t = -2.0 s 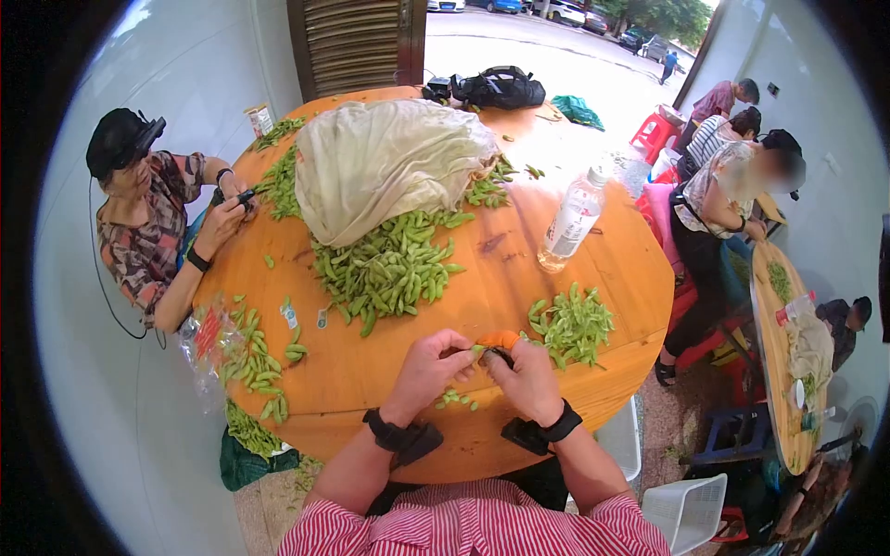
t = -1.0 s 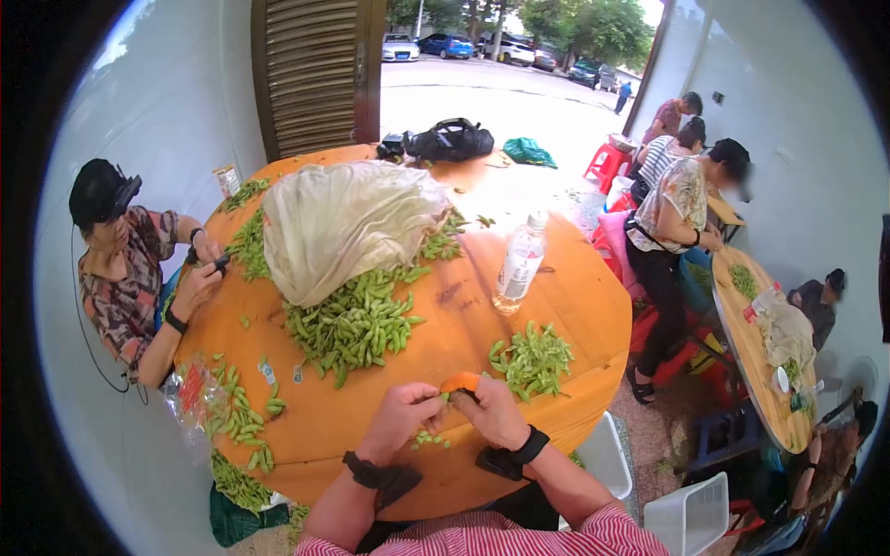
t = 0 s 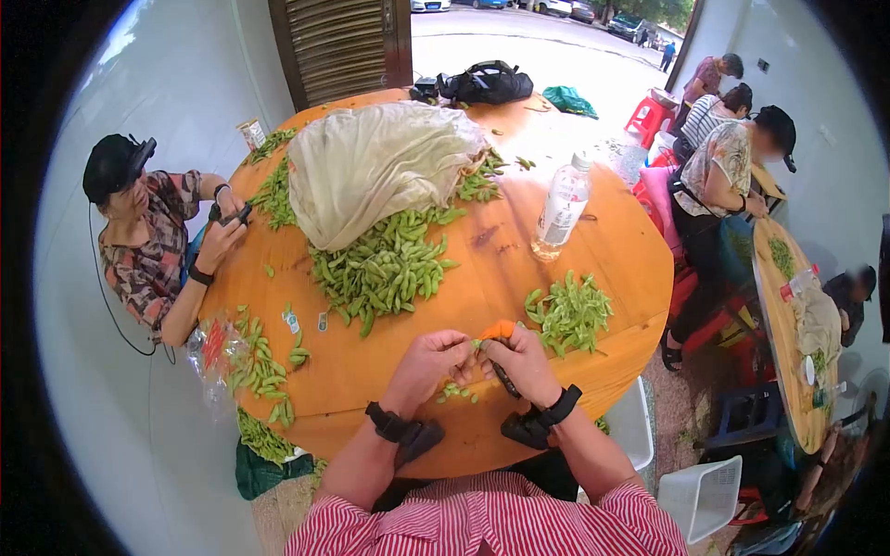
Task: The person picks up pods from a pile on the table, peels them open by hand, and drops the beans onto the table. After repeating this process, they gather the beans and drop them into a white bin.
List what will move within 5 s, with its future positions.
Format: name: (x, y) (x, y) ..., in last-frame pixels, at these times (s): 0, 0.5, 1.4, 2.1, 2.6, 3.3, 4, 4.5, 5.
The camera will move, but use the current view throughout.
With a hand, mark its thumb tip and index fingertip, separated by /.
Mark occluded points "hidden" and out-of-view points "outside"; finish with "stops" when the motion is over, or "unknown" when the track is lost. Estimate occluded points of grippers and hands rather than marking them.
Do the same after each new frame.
small black pod cutter: (498, 367) (484, 373) (495, 348) (497, 354) (505, 351) (507, 353) (509, 356) (509, 353) (498, 352)
green soybean pod: (476, 345) (450, 336) (472, 350) (472, 362) (478, 354) (482, 351) (486, 351) hidden hidden
left hand: (467, 345)/(475, 353) (445, 321)/(452, 335) (466, 339)/(470, 351) (472, 343)/(476, 359) (479, 365)/(468, 355) (473, 338)/(478, 348) (478, 349)/(482, 361) (478, 344)/(480, 358) (476, 341)/(478, 358)
right hand: (485, 343)/(478, 346) (473, 352)/(469, 354) (477, 350)/(482, 348) (479, 356)/(481, 353) (490, 353)/(495, 348) (494, 357)/(491, 348) (492, 359)/(490, 350) (492, 352)/(493, 349) (483, 348)/(493, 352)

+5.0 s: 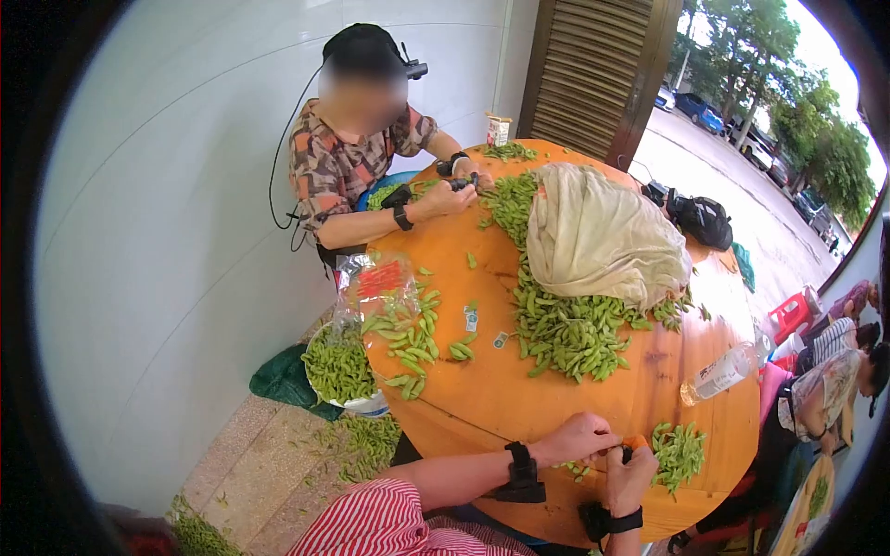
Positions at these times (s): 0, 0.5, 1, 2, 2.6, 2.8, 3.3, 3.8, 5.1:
small black pod cutter: (626, 455) (633, 459) (621, 483) (620, 497) (615, 492) (617, 487) (627, 468) stops
left hand: (619, 437)/(607, 450) (621, 439)/(613, 442) (619, 458)/(618, 457) (616, 469)/(611, 465) (615, 461)/(611, 460) (620, 455)/(613, 457) (622, 450)/(616, 455) stops
right hand: (617, 445)/(621, 452) (620, 448)/(620, 446) (624, 458)/(620, 459) (624, 469)/(616, 472) (623, 462)/(615, 465) (621, 462)/(615, 464) (622, 460)/(621, 465) (629, 451)/(624, 457) (622, 456)/(623, 450)

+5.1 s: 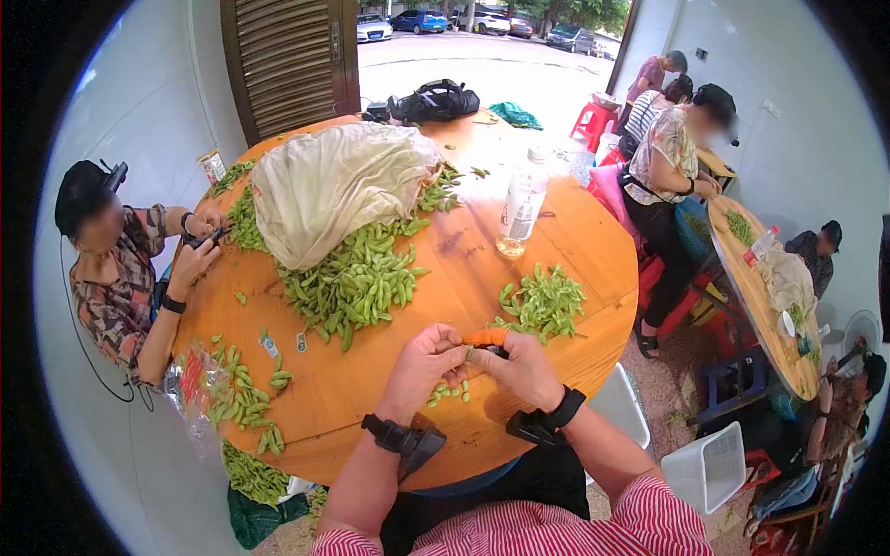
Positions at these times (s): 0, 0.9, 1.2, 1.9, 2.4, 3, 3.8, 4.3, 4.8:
small black pod cutter: (492, 352) (491, 341) (491, 346) (491, 357) (490, 366) (492, 378) (482, 365) (474, 371) (471, 358)
green soybean pod: (467, 349) (488, 331) (494, 325) stops
green soybean pod: hidden hidden hidden hidden (455, 361) (468, 374) (465, 370) (454, 375) (451, 365)
left hand: (462, 348)/(461, 343) (451, 357)/(451, 354) (430, 356)/(421, 350) (389, 310)/(383, 306) (451, 370)/(446, 366) (469, 389)/(464, 382) (466, 384)/(465, 380) (444, 373)/(451, 382) (447, 374)/(442, 369)
right hand: (473, 352)/(473, 345) (482, 343)/(487, 340) (515, 321)/(521, 310) (494, 335)/(497, 329) (478, 370)/(468, 367) (479, 381)/(473, 382) (473, 375)/(477, 387) (464, 382)/(462, 387) (460, 362)/(463, 363)

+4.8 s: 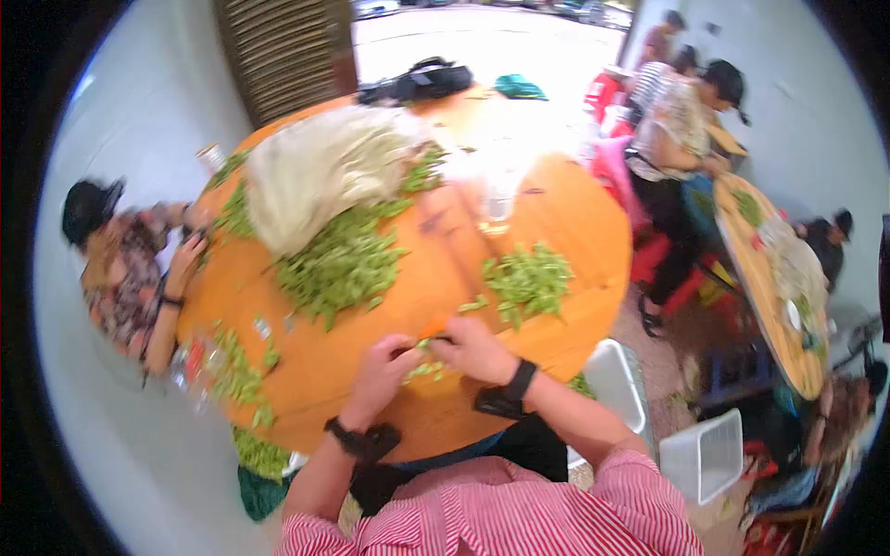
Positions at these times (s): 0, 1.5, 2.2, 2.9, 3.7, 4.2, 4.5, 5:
small black pod cutter: (442, 339) (446, 345) (449, 368) (451, 366) (445, 356) (442, 349) (456, 312) (461, 316)
green soybean pod: (423, 346) (418, 356) (423, 354) (424, 359) (425, 361) (427, 359) (443, 327) hidden
left hand: (418, 355)/(415, 350) (400, 357)/(399, 348) (419, 367)/(416, 352) (419, 372)/(415, 366) (423, 372)/(414, 370) (421, 362)/(419, 357) (421, 363)/(419, 357) (384, 311)/(380, 301)
right hand: (430, 343)/(435, 344) (429, 346)/(432, 355) (427, 353)/(423, 346) (430, 351)/(428, 345) (431, 361)/(425, 344) (432, 355)/(435, 346) (452, 316)/(458, 311) (462, 320)/(462, 313)

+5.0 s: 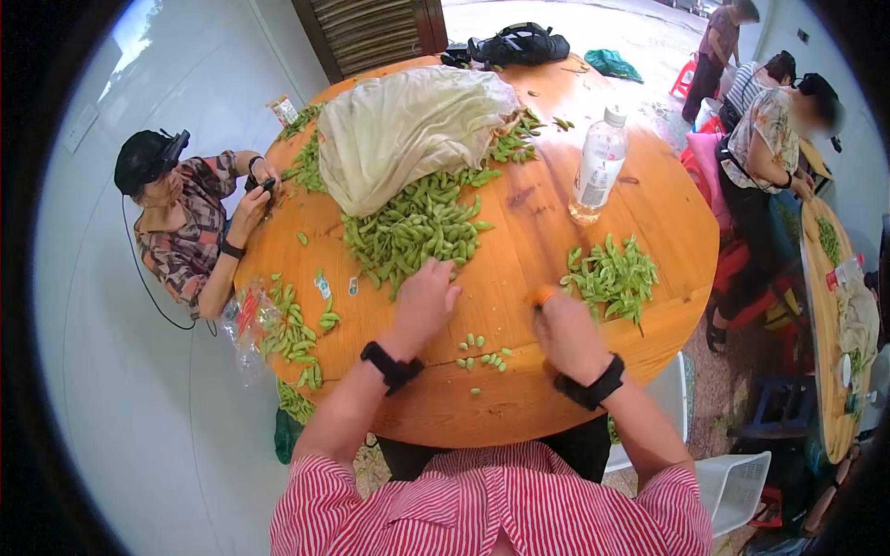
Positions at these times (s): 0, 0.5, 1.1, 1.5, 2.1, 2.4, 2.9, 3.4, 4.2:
small black pod cutter: (538, 309) (511, 326) (508, 332) (514, 333) (514, 335) (515, 331) (515, 332) (511, 332) hidden
left hand: (457, 289)/(453, 277) (471, 316)/(466, 305) (489, 333)/(484, 327) (490, 338)/(489, 336) (482, 327)/(487, 331) (481, 324)/(489, 331) (483, 326)/(490, 335) (485, 325)/(491, 327) (477, 333)/(475, 328)
right hand: (538, 313)/(540, 306) (504, 329)/(502, 314) (507, 335)/(513, 330) (502, 337)/(504, 331) (507, 336)/(505, 329) (497, 334)/(505, 328) (499, 336)/(501, 325) (496, 336)/(504, 330) (560, 301)/(562, 296)

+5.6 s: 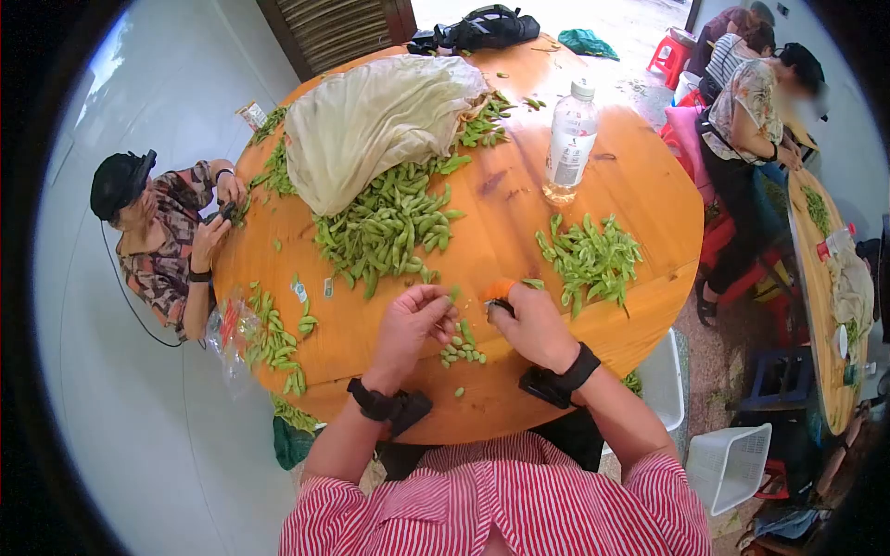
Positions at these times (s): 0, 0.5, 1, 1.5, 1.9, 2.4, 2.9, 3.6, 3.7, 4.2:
small black pod cutter: (501, 306) (497, 310) (494, 315) (490, 317) (489, 319) (492, 316) (484, 322) hidden hidden hidden
green soybean pod: (452, 296) (446, 299) (470, 313) (474, 313) (469, 320) (473, 315) (465, 323) (463, 329) stops
left hand: (446, 301)/(451, 299) (438, 302)/(442, 299) (461, 316)/(464, 315) (470, 324)/(467, 317) (458, 319)/(459, 320) (465, 323)/(461, 313) (462, 311)/(459, 332) (462, 309)/(461, 327) stops
right hand: (494, 309)/(493, 301) (494, 303)/(493, 294) (481, 318)/(475, 320) (486, 318)/(483, 312) (484, 318)/(479, 314) (484, 321)/(482, 327) (477, 324)/(479, 317) (468, 339)/(485, 330) (469, 338)/(486, 328) (466, 340)/(478, 332)

